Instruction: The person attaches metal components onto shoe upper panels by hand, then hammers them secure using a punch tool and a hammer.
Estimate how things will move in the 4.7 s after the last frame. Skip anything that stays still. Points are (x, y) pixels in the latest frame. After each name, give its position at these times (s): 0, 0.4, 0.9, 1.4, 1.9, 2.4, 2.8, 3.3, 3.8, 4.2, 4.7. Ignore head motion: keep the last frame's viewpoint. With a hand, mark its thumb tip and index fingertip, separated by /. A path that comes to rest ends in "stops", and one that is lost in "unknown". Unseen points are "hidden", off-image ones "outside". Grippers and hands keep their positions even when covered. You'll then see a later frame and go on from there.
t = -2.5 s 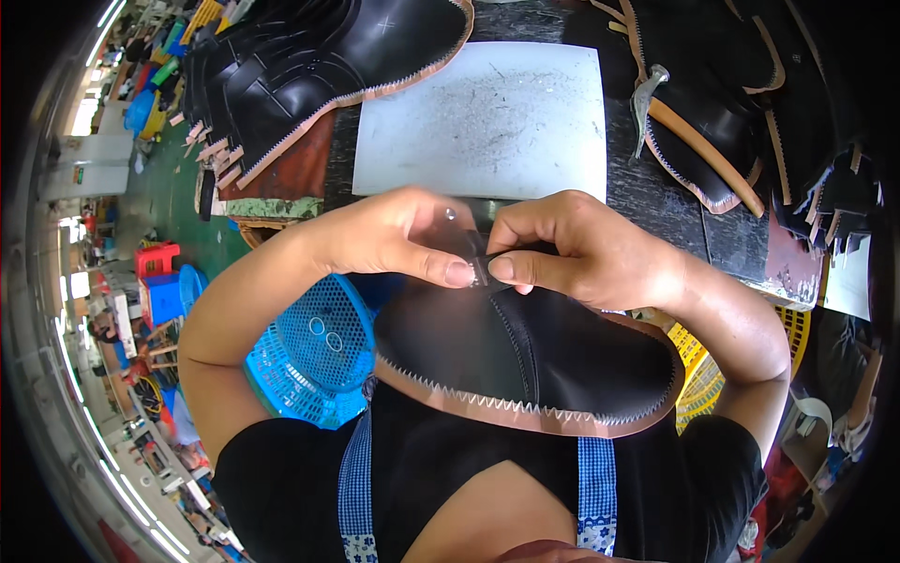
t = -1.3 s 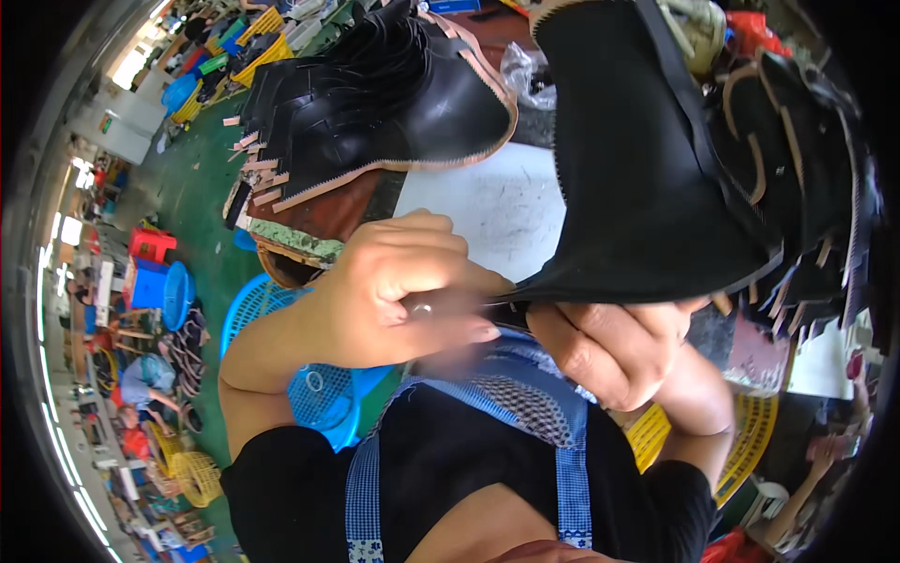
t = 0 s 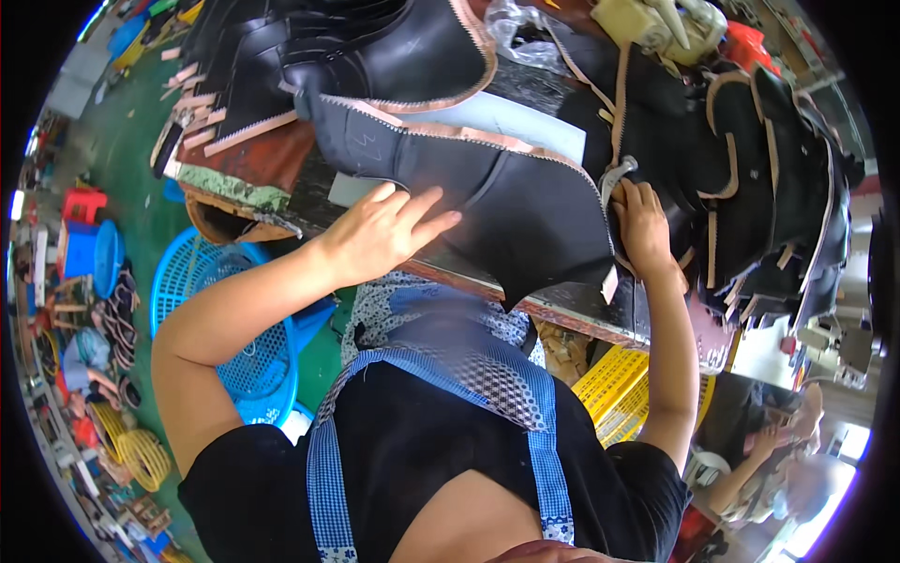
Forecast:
wooden-handled hammer: (626, 194) (602, 96) (519, 190) (514, 197) (511, 216) (524, 185) (514, 173) (500, 152) (490, 202) (540, 164) (793, 323)
black shoe upper panel: (478, 204) (464, 190) (447, 176) (449, 177) (441, 174) (439, 176) (440, 174) (442, 178) (438, 172) (474, 184) (652, 182)
left hand: (412, 231)/(455, 212) (414, 243)/(452, 213) (431, 255)/(456, 219) (432, 250)/(460, 218) (426, 246)/(445, 212) (430, 248)/(438, 222) (431, 245)/(439, 221) (432, 243)/(445, 216) (423, 250)/(443, 218) (428, 217)/(440, 211) (651, 129)/(659, 133)
right hand: (615, 208)/(623, 184) (603, 120)/(605, 114) (504, 213)/(493, 192) (500, 211)/(482, 179) (500, 232)/(473, 210) (506, 211)/(500, 192) (502, 199)/(489, 178) (491, 181)/(480, 157) (472, 210)/(463, 186) (513, 196)/(512, 188) (802, 312)/(787, 304)

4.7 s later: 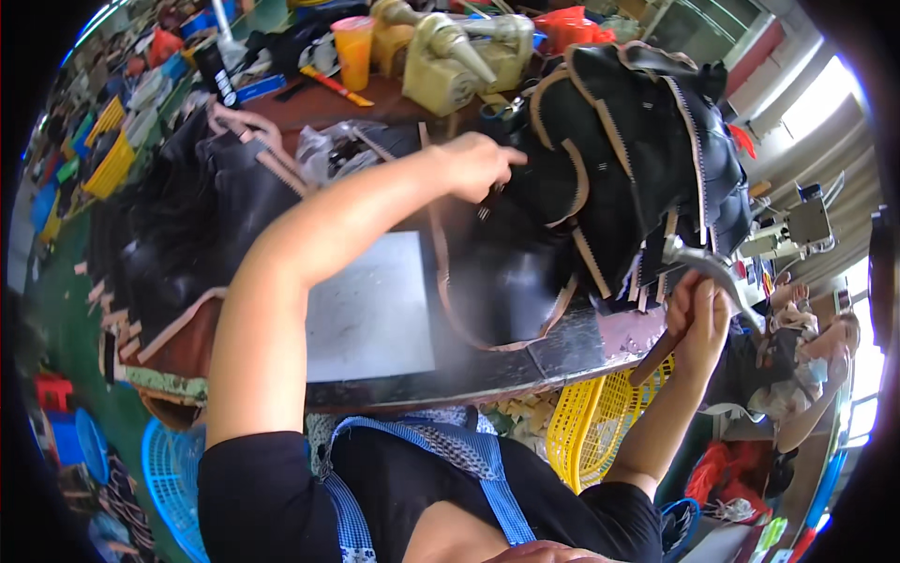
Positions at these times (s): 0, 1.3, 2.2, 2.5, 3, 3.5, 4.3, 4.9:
wooden-handled hammer: (695, 298) (637, 262) (541, 276) (628, 299) (465, 320) (415, 300) (409, 287) (411, 278)
small metal punch: hidden hidden (186, 250) (285, 276) (318, 292) (341, 303) (333, 292) (333, 295)
black shoe upper panel: (503, 239) (517, 160) (494, 160) stops
small stack of black shoe upper panels: hidden (525, 178) (487, 187) hidden hidden hidden hidden hidden
black shoe upper panel: (211, 232) (211, 232) (215, 246) (312, 349) (375, 346) (368, 343) (348, 353) (348, 353)
left hand: (485, 188)/(495, 186) (484, 126)/(489, 112) (189, 228)/(192, 214) (312, 258)/(324, 236) (351, 328)/(353, 303) (348, 312)/(348, 304) (346, 304)/(343, 300) (343, 301)/(344, 296)
right hand: (707, 275)/(687, 276) (643, 254)/(620, 264) (531, 294)/(523, 281) (620, 294)/(603, 283) (451, 341)/(446, 325) (411, 322)/(409, 306) (428, 307)/(403, 285) (424, 299)/(416, 282)

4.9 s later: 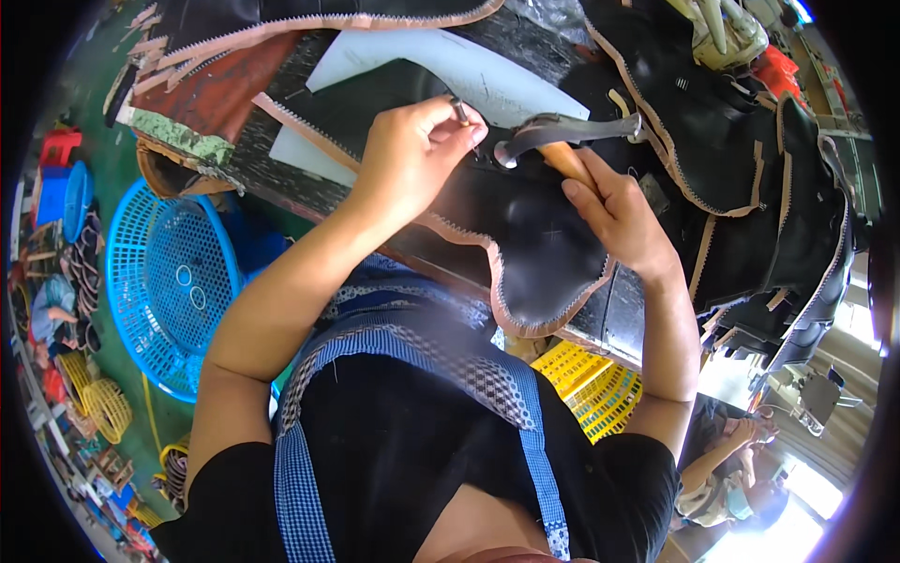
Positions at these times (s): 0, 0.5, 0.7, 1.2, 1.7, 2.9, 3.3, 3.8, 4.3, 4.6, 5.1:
wooden-handled hammer: (565, 158) (570, 164) (570, 161) (586, 164) (564, 175) (645, 155) (610, 172) (805, 214) (629, 155) (755, 217) hidden
small metal punch: (461, 115) (458, 117) (470, 123) (491, 135) (460, 126) (487, 127) (499, 136) (515, 147) outside outside hidden
black shoe upper panel: (478, 190) (478, 190) (478, 190) (478, 190) (478, 190) (478, 190) (478, 190) (478, 190) (509, 173) (697, 193) (697, 193)
left hand: (471, 129)/(473, 125) (469, 130)/(472, 128) (479, 141)/(476, 133) (487, 149)/(485, 138) (472, 143)/(476, 133) (494, 145)/(490, 141) (500, 158)/(498, 149) (505, 164)/(505, 153) outside outside unknown
right hand: (567, 190)/(564, 165) (571, 201)/(567, 188) (586, 198)/(576, 197) (596, 205)/(609, 216) (583, 209)/(595, 218) (634, 188)/(631, 211) (618, 205)/(624, 213) (739, 246)/(691, 238) (623, 192)/(629, 182) (721, 235)/(730, 225) (801, 295)/(815, 216)

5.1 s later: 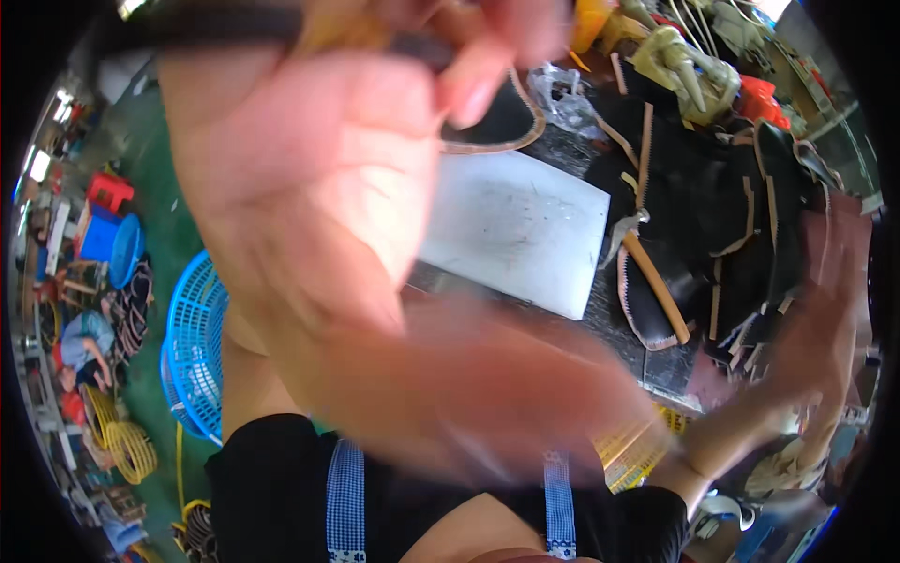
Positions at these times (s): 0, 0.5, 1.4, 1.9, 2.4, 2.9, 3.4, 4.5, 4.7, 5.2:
wooden-handled hammer: (647, 270) (647, 270) (635, 251) (774, 258) (601, 262) (592, 268) (602, 260) (599, 258) (599, 269) (604, 268)
small metal punch: (281, 31) (379, 85) (402, 100) (453, 140) (512, 194) (517, 211) (524, 208) (546, 230) (527, 209) (541, 212)
black shoe upper panel: hidden hidden (398, 112) (517, 270) (527, 274) stops
left hand: (371, 79)/outside (313, 252)/(281, 70) (393, 96)/(397, 85) (538, 232)/(549, 217) (525, 181)/(536, 203) (527, 222)/(532, 222) (529, 225)/(533, 224) (545, 249)/(542, 245) (537, 222)/(541, 223) (544, 226)/(545, 229)
right hand: (768, 268)/(767, 208) (633, 335)/(631, 305) (643, 272)/(651, 258) (754, 259)/(737, 255) (604, 287)/(612, 294) (607, 284)/(613, 291) (624, 268)/(624, 283) (623, 281)/(624, 283) (616, 290)/(620, 298) (617, 286)/(624, 296)

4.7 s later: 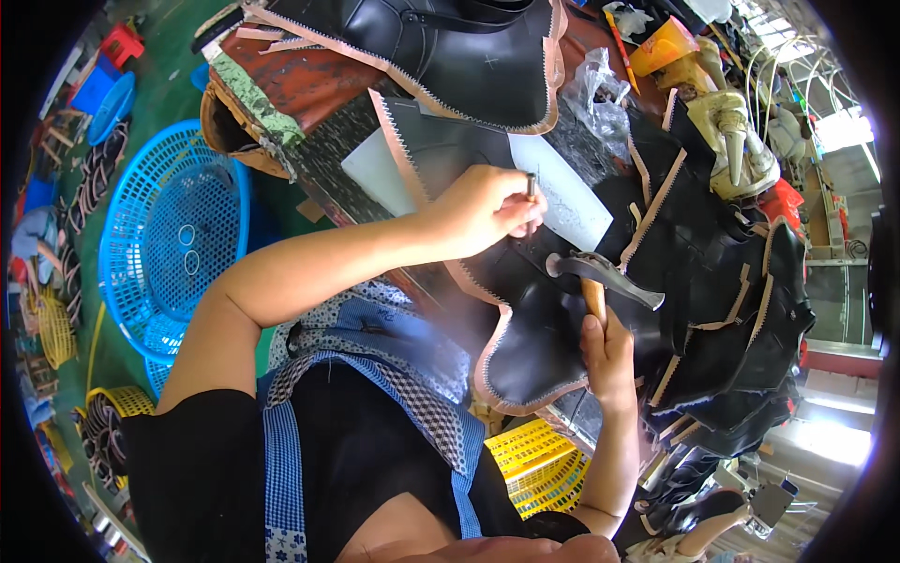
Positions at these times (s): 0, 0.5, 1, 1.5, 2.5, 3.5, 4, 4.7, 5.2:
wooden-handled hammer: (595, 293) (595, 292) (626, 291) (747, 397) (705, 296) (568, 277) (574, 270) (616, 242) (609, 250)
small metal punch: (532, 194) (542, 204) (554, 224) (565, 244) (459, 39) (543, 158) (490, 173) (498, 176) (488, 179)
black shoe upper panel: (436, 53) (436, 53) (436, 53) (436, 53) (437, 54) (484, 250) stops
left hand: (537, 212)/(539, 215) (540, 219)/(539, 224) (549, 251)/(542, 244) (546, 256)/(544, 248) (452, 43)/(436, 39) (552, 172)/(542, 179) (501, 185)/(499, 189) (500, 193)/(497, 195) (495, 194)/(499, 194)
right hand: (586, 317)/(585, 326) (588, 314)/(590, 326) (612, 309)/(604, 323) (734, 414)/(700, 386) (696, 314)/(709, 301) (563, 308)/(572, 315) (567, 301)/(577, 310) (606, 269)/(601, 291) (596, 276)/(585, 293)

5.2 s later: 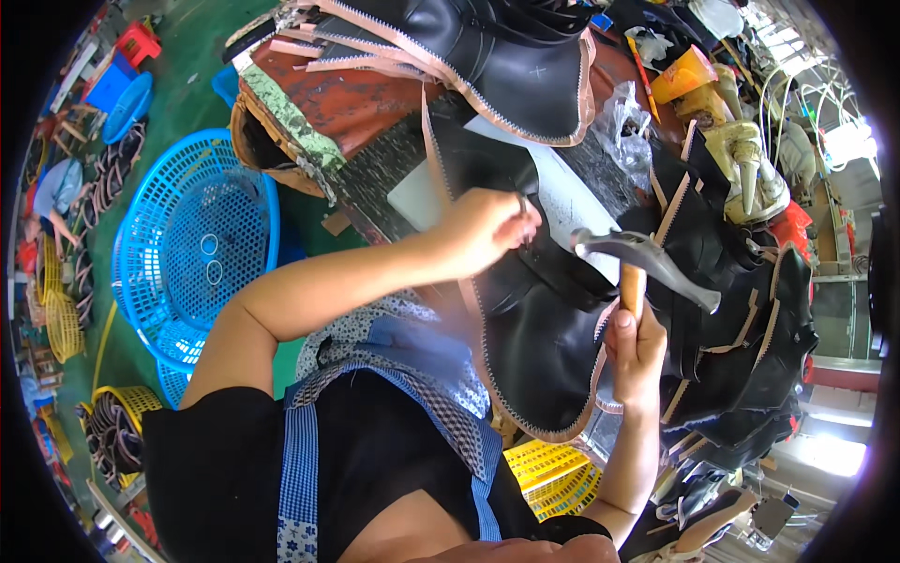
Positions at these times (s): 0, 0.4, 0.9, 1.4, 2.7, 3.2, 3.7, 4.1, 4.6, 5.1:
wooden-handled hammer: (633, 281) (713, 299) (595, 304) (671, 297) (662, 306) (775, 362) (574, 271) (574, 271) (716, 285) (587, 276)
small metal punch: (523, 211) (542, 221) (545, 220) (551, 227) hidden (673, 159) (545, 161) (511, 192) (535, 216) (509, 199)
black shoe upper panel: (523, 274) (523, 274) (523, 274) (523, 274) (592, 275) (678, 302) stops
black shoe upper panel: (485, 56) (485, 56) (485, 56) (485, 56) (492, 51) (524, 227) (506, 270) stops
left hand: (530, 226)/(533, 226) (535, 237)/(534, 232) (547, 234)/(549, 239) (548, 244)/(546, 236) (517, 61)/(512, 48) (617, 228)/(610, 205) (553, 173)/(558, 176) (517, 206)/(519, 210) (527, 229)/(517, 221) (516, 215)/(515, 215)
right hand: (621, 306)/(610, 320) (691, 326)/(660, 329) (591, 328)/(600, 338) (656, 323)/(641, 340) (663, 322)/(668, 317) (758, 364)/(761, 355) (574, 303)/(590, 313) (571, 302)/(587, 313) (701, 319)/(657, 304) (590, 299)/(598, 317)

